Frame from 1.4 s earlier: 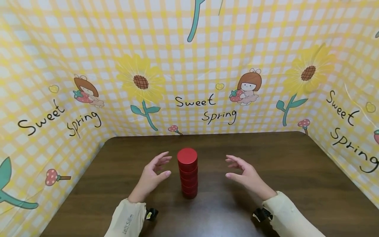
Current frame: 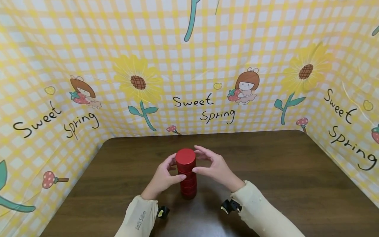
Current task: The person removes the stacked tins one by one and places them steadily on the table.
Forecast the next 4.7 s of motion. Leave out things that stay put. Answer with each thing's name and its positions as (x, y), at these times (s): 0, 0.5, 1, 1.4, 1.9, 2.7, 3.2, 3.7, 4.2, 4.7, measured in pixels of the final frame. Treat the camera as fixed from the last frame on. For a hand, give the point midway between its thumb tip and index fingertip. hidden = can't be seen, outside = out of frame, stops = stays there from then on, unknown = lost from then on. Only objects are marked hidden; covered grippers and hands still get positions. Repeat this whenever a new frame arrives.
round red metal tin: (186, 160) (186, 160) (186, 159) (187, 160) (194, 157) (215, 156) (232, 158) (237, 164) (238, 169) (237, 173)
right hand: (187, 156) (182, 156) (180, 156) (180, 156) (188, 153) (209, 153) (224, 157) (229, 162) (230, 166) (229, 170)

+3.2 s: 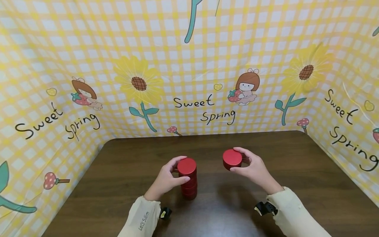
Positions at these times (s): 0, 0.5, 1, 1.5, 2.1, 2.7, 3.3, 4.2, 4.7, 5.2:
round red metal tin: (232, 159) (238, 165) (239, 170) (237, 174) (238, 181) (238, 185) (238, 186) stops
right hand: (225, 158) (230, 163) (231, 167) (229, 171) (229, 180) (229, 183) (229, 185) (231, 187) (229, 177) (209, 167)

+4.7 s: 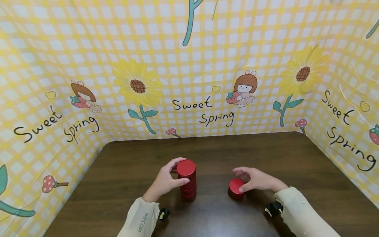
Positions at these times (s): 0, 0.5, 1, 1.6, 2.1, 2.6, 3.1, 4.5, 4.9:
round red metal tin: (187, 170) (187, 170) (187, 170) (187, 171) (186, 171) (190, 170) (203, 168) (234, 171) (238, 172)
left hand: (181, 168) (178, 170) (179, 174) stops
right hand: (228, 179) (208, 168) (185, 166) (180, 167) (179, 169) (183, 168) (195, 167) (226, 169) (230, 170)

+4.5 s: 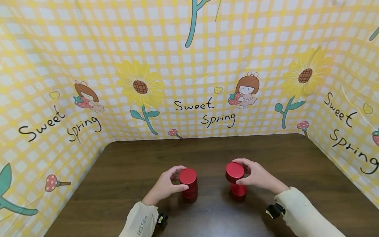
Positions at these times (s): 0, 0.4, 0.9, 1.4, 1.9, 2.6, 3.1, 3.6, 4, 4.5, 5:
round red metal tin: (235, 172) (239, 174) (248, 174) (255, 173) (257, 174) (257, 178) (258, 181) (256, 185) (258, 187) stops
right hand: (227, 170) (232, 172) (239, 172) (246, 171) (248, 172) (248, 176) (248, 180) (247, 183) (249, 185) stops

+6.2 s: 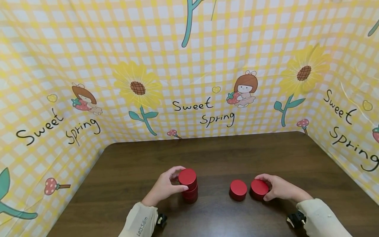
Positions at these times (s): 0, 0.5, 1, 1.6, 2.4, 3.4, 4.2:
right hand: (251, 188) (251, 182) (245, 175) (233, 173) (212, 173) (187, 176) (182, 177)

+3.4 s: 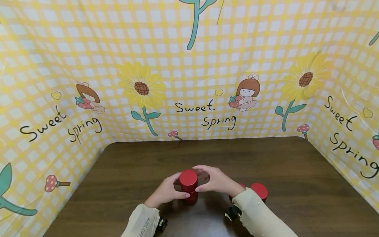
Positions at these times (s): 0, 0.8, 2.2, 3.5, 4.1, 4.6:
round red metal tin: (189, 180) (189, 181) (206, 178) (221, 177) (225, 176) (230, 176)
right hand: (188, 177) (182, 178) (199, 176) (214, 174) (218, 174) (223, 174)

